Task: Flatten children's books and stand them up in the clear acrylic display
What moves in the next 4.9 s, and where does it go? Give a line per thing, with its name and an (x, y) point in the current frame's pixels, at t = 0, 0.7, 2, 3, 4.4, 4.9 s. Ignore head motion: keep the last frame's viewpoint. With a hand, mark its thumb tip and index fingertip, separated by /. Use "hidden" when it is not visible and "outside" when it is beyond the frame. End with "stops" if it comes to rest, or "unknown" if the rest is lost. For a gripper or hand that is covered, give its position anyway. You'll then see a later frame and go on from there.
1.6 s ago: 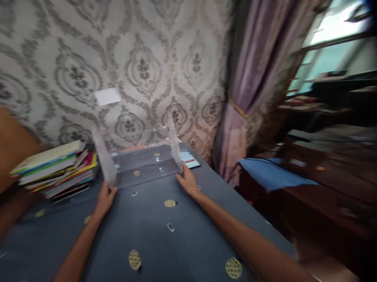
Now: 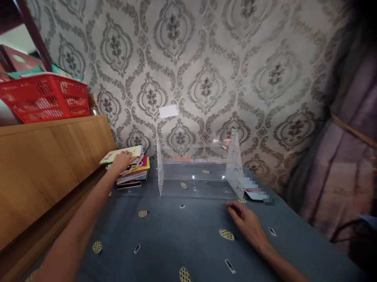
cream and green children's book: (123, 154) (121, 161) (201, 252) (208, 246) stops
left hand: (135, 157)/(131, 157) (127, 174)/(133, 168) (185, 233)/(189, 220) (189, 222)/(189, 206) (206, 218)/(224, 222) (212, 229)/(233, 239)
right hand: (228, 207)/(224, 206) (227, 208)/(222, 207) (210, 227)/(202, 218) (211, 215)/(203, 205) (220, 207)/(211, 198) (221, 214)/(211, 199)

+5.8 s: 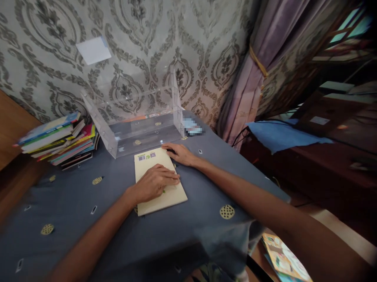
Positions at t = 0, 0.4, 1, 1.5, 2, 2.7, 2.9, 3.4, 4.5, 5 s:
left hand: (165, 182)/(182, 185) (164, 200)/(187, 202) (150, 219)/(168, 206) (127, 226)/(147, 211) (129, 224)/(147, 209) (133, 222)/(148, 213) (140, 218)/(150, 209) (150, 233)/(155, 207) (168, 161)/(176, 156) (167, 164)/(177, 162)
right hand: (167, 152)/(159, 148) (167, 153)/(159, 148) (161, 161)/(158, 151) (153, 178)/(145, 175) (140, 169)/(131, 167) (159, 158)/(153, 154) (164, 169)/(157, 160) (177, 213)/(166, 187) (176, 163)/(169, 152) (177, 160)/(168, 155)

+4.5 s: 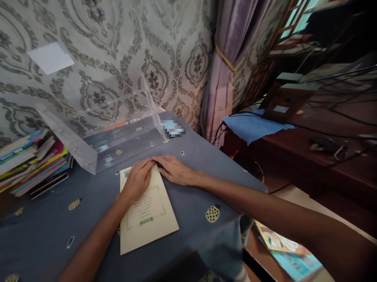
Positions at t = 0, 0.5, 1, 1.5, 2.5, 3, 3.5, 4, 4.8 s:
left hand: (149, 169)/(158, 162) (149, 173)/(160, 168) (150, 178)/(162, 175) (149, 181)/(162, 176) (147, 193)/(165, 186) (148, 202)/(168, 195) (152, 213)/(172, 208) (151, 226)/(175, 220) (156, 260)/(177, 240)
right hand: (158, 170)/(150, 160) (160, 166)/(150, 162) (163, 169)/(150, 166) (166, 171)/(150, 168) (172, 181)/(153, 177) (175, 188)/(154, 184) (179, 197)/(156, 194) (182, 206)/(158, 203) (188, 242)/(162, 228)

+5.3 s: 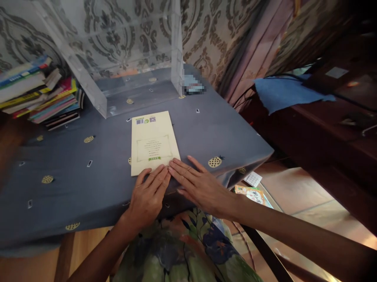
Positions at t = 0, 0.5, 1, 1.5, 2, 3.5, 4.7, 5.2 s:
cream and green children's book: (154, 142) (154, 142) (154, 142) (154, 142) (154, 142) (154, 142) (154, 144) (158, 183)
left hand: (159, 185)/(175, 172) (142, 187)/(157, 173) (132, 186)/(142, 169) (126, 182)/(137, 170) (126, 172)/(140, 163) (134, 129)/(139, 119) (136, 141)/(138, 130) (132, 183)/(138, 167)
right hand: (178, 188)/(164, 169) (169, 188)/(155, 172) (155, 189)/(141, 177) (140, 174)/(128, 169) (136, 161)/(128, 159) (141, 122)/(137, 120) (173, 173)/(167, 144) (187, 207)/(175, 199)

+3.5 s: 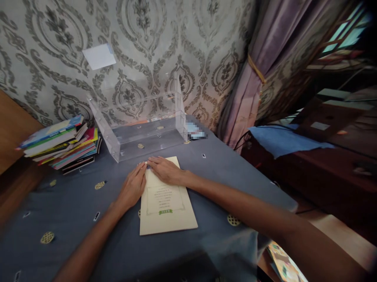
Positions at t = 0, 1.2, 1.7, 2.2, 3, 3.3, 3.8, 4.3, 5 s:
cream and green children's book: (165, 194) (164, 195) (171, 250) outside (160, 186) (160, 188) (160, 188) (160, 188) (150, 191)
left hand: (143, 175)/(148, 165) (145, 190)/(148, 176) (139, 248)/(148, 226) unknown
right hand: (151, 168)/(146, 165) (187, 234)/(179, 197) outside/(196, 281) outside/(192, 250) (168, 161)/(172, 164) (158, 164)/(155, 163) (142, 172)/(135, 165) (154, 168)/(148, 162) (172, 154)/(164, 150)

